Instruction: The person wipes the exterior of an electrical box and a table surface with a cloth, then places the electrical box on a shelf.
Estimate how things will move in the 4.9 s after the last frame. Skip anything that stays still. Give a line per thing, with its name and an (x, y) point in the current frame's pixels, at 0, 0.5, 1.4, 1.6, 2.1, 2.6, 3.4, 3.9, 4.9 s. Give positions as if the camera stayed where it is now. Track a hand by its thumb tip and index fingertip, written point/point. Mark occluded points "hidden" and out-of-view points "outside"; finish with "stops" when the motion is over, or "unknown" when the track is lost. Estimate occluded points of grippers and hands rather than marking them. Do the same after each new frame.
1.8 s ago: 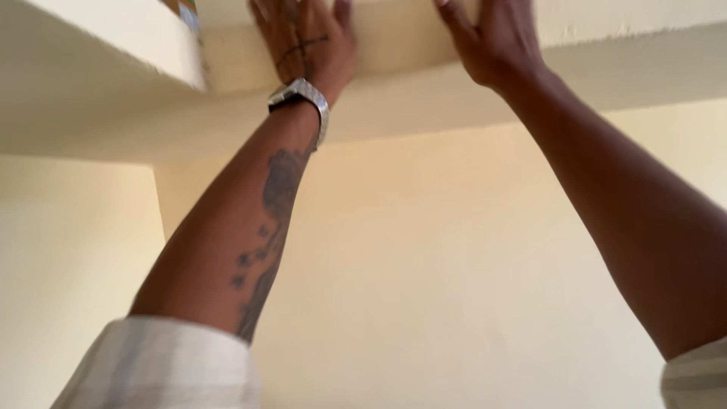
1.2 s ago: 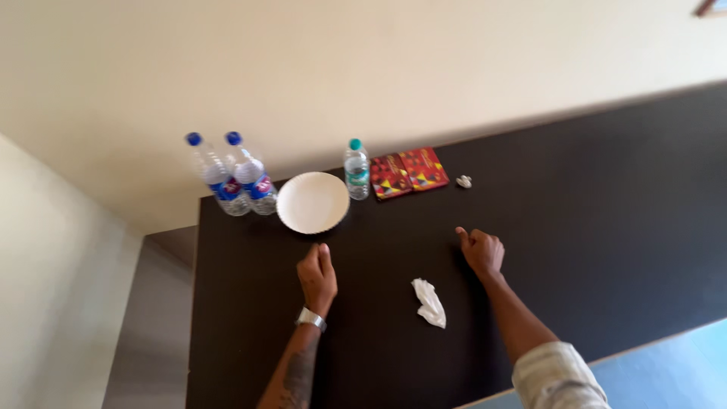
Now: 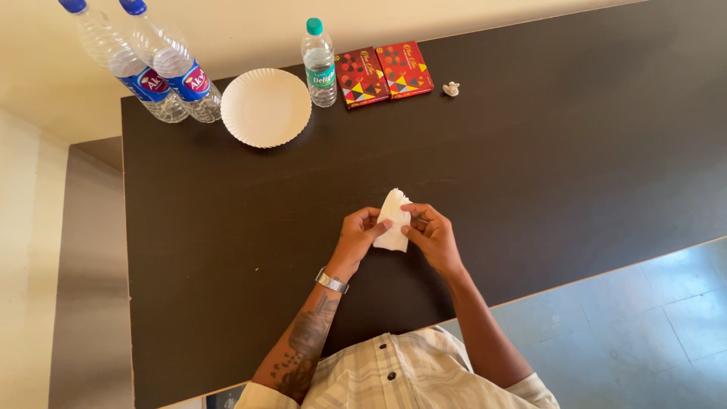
white tissue cloth: (393, 220) (392, 226) (400, 239) (389, 240) (377, 254) (371, 245) (371, 253) (381, 238) (483, 217)
small torn tissue scrap: hidden hidden hidden hidden hidden (418, 118) (433, 87) (448, 86) (448, 86)
left hand: (390, 222)/(388, 220) (382, 227)/(376, 209) (392, 243)/(386, 222) (390, 228)/(385, 221) (383, 229)/(380, 238) (377, 221)/(375, 226) (374, 224)/(373, 228) (372, 228)/(372, 213) (391, 238)/(388, 228)
right hand: (404, 226)/(403, 208) (407, 237)/(405, 204) (412, 222)/(415, 220) (401, 231)/(404, 224) (393, 221)/(387, 213) (443, 129)/(440, 127) (449, 104)/(443, 102) (459, 112)/(460, 92) (485, 231)/(492, 220)

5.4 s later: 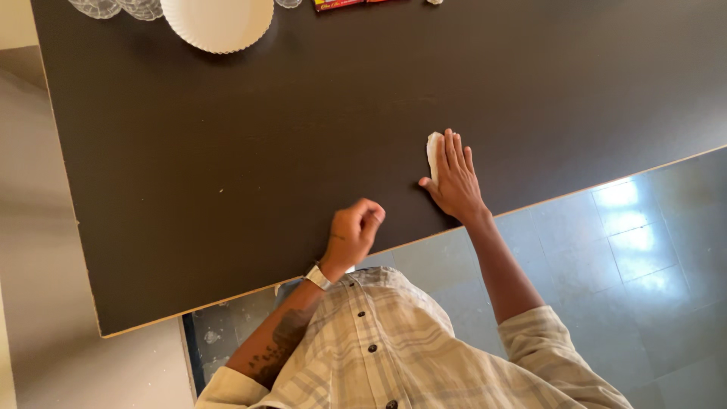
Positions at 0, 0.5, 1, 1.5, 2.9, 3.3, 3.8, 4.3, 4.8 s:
white tissue cloth: (437, 157) (394, 153) (231, 260) (497, 126) (169, 265) (170, 293) (381, 107) (490, 119) (316, 100)
left hand: (381, 211)/(379, 214) (353, 222)/(349, 229) (196, 218)/(198, 220) (362, 219)/(350, 191) (266, 280)/(263, 297) (259, 287)/(263, 303) (307, 268)/(301, 285) (337, 266)/(330, 272) (287, 276)/(265, 265)
right hand: (419, 180)/(446, 137) (372, 182)/(396, 134) (229, 293)/(216, 243) (484, 145)/(500, 117) (195, 311)/(158, 251) (195, 301)/(160, 281) (400, 104)/(388, 95) (469, 120)/(498, 103) (299, 131)/(309, 84)

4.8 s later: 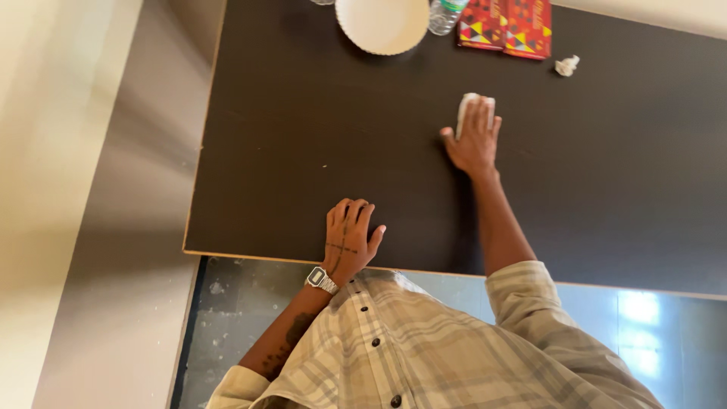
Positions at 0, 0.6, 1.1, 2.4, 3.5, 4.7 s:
white tissue cloth: (473, 115) (305, 142) (280, 182) (594, 65) (282, 84) (641, 112)
left hand: (382, 227)/(372, 208) (322, 202)/(309, 190) (301, 211)/(281, 206) (512, 153)/(496, 119) (282, 131)/(249, 130) (461, 141)/(452, 108)
right hand: (443, 131)/(475, 100) (296, 185)/(300, 133) (293, 201)/(275, 173) (555, 77)/(592, 58) (275, 123)/(278, 81) (630, 111)/(633, 109)

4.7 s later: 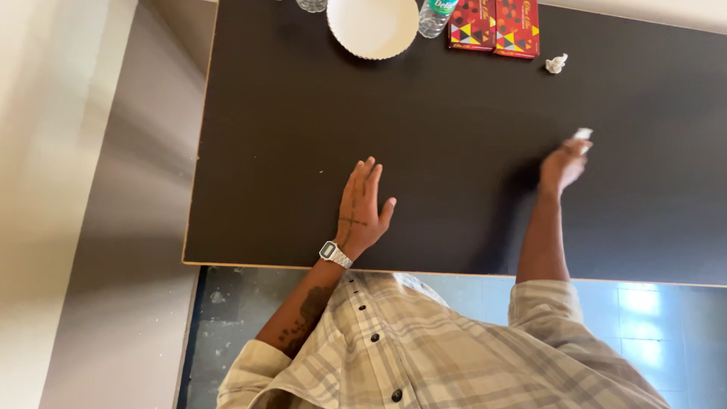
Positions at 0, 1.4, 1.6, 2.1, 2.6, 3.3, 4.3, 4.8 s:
white tissue cloth: (580, 141) (333, 39) (296, 37) (293, 187) (402, 166) (347, 195) (346, 156) (468, 234)
left hand: (389, 197)/(375, 165) (329, 184)/(300, 170) (314, 190)/(286, 180) (275, 213)/(256, 208) (275, 217)/(257, 211) (318, 193)/(303, 173) (332, 178)/(321, 152) (359, 183)/(354, 156)
right hand: (569, 141)/(573, 137) (301, 71)/(318, 37) (283, 73)/(287, 37) (314, 236)/(285, 196) (398, 209)/(393, 163) (338, 246)/(341, 202) (324, 199)/(337, 163) (420, 239)/(456, 224)

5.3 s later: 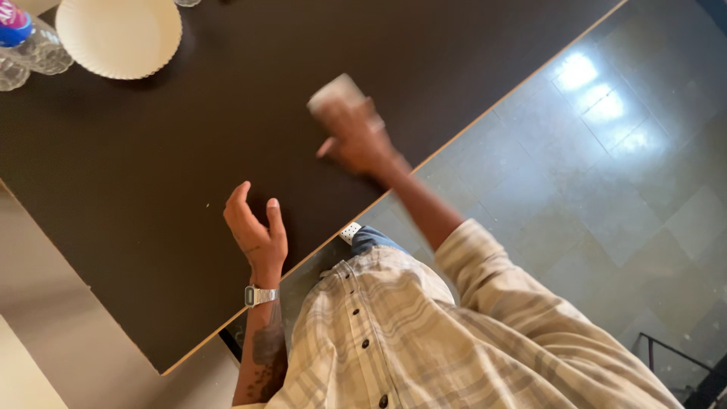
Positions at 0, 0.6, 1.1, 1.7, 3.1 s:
white tissue cloth: (338, 100) (299, 192) (415, 108) (326, 101) (447, 145)
left hand: (273, 200)/(246, 182) (292, 189)/(272, 166) (295, 168)/(276, 144) (305, 161)/(283, 136) (288, 160)/(265, 133)
right hand: (327, 151)/(328, 109) (291, 239)/(285, 202) (374, 120)/(404, 94) (307, 138)/(308, 103) (398, 130)/(443, 124)

